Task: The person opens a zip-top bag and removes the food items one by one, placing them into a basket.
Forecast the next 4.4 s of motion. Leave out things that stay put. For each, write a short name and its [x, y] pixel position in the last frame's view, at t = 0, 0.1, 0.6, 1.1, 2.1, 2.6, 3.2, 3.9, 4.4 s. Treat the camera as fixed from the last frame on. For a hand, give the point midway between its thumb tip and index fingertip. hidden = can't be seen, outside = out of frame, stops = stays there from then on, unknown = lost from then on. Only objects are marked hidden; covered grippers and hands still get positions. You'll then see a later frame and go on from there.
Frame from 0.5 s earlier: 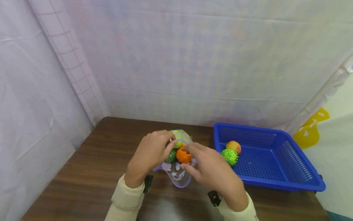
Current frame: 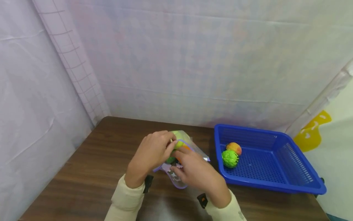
orange toy fruit: [185, 153] [185, 153] [185, 153] [186, 154] [184, 153] [185, 153] [183, 158] [181, 165] [180, 165]
right hand: [168, 161] [168, 160] [171, 153] [171, 159] [176, 158] [178, 157] [176, 160] [170, 165] [172, 166]

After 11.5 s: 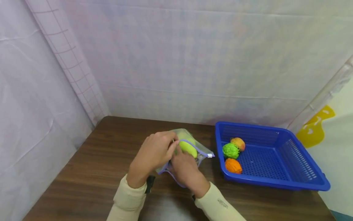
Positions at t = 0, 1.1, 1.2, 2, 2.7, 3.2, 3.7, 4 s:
dark green toy avocado: hidden hidden hidden [174, 165] [178, 165] [185, 168] [212, 136] [229, 127]
right hand: [166, 157] [171, 157] [171, 158] [169, 165] [172, 165] [179, 167] [206, 138] [220, 127]

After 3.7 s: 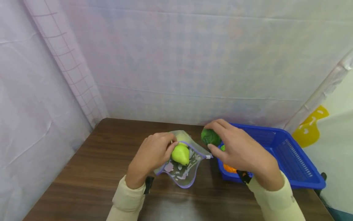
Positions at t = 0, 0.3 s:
dark green toy avocado: [211, 136] [227, 127]
right hand: [205, 138] [219, 127]

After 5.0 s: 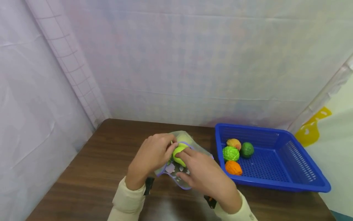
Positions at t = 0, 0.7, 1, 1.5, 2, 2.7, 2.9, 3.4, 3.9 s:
light green toy pear: [180, 155] [180, 155] [180, 153] [181, 153] [179, 156] [178, 158] [177, 161] [179, 168] [196, 159]

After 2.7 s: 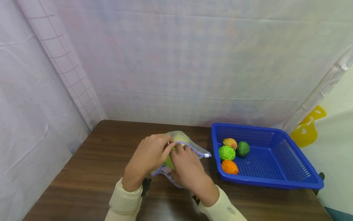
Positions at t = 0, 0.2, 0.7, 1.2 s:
light green toy pear: [175, 158] [174, 162] [175, 168] [193, 159]
right hand: [169, 160] [167, 162] [168, 167] [185, 160]

